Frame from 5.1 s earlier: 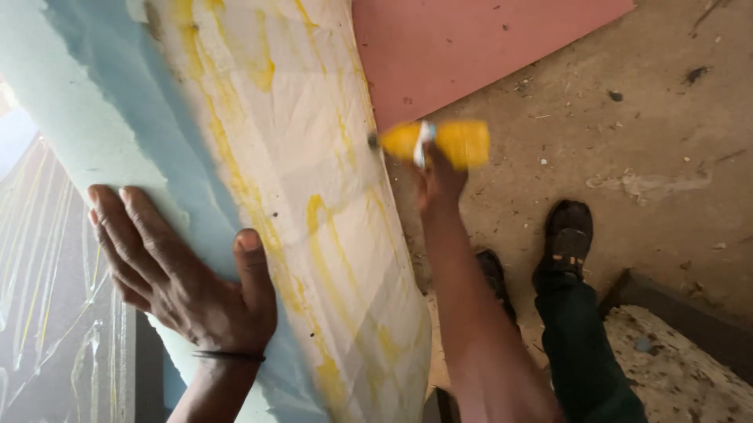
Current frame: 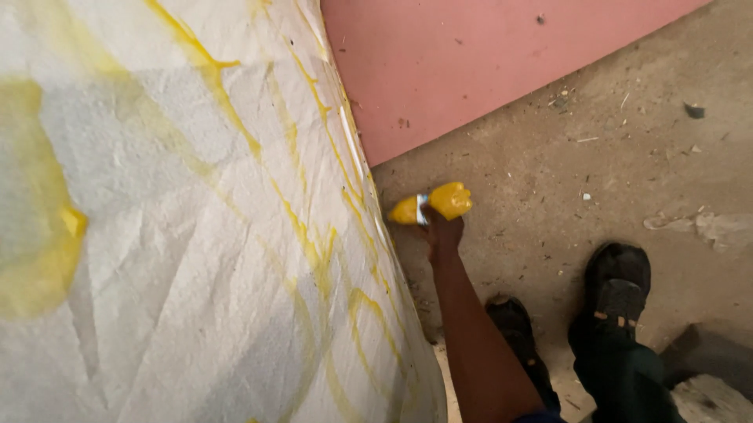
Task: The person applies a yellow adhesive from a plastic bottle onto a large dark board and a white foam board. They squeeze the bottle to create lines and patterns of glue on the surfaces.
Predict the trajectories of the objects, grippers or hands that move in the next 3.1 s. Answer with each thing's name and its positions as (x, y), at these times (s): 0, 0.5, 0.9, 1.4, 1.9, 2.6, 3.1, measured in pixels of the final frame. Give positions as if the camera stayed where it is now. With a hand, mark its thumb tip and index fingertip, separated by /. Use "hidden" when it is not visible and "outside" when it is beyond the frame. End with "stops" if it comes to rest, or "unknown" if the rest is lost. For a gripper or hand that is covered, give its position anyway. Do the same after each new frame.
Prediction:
plastic bottle of yellow glue: (432, 204) (414, 146) (450, 220) hidden hidden hidden hidden
right hand: (416, 200)/(439, 200) (402, 149)/(432, 152) (434, 224)/(452, 216) unknown

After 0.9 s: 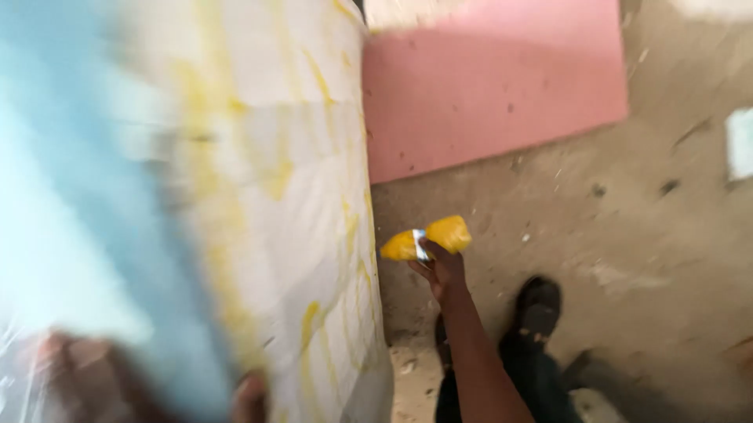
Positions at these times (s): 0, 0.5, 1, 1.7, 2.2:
plastic bottle of yellow glue: (428, 240) (317, 89) hidden hidden outside
right hand: (417, 239)/(429, 238) (216, 122)/outside unknown

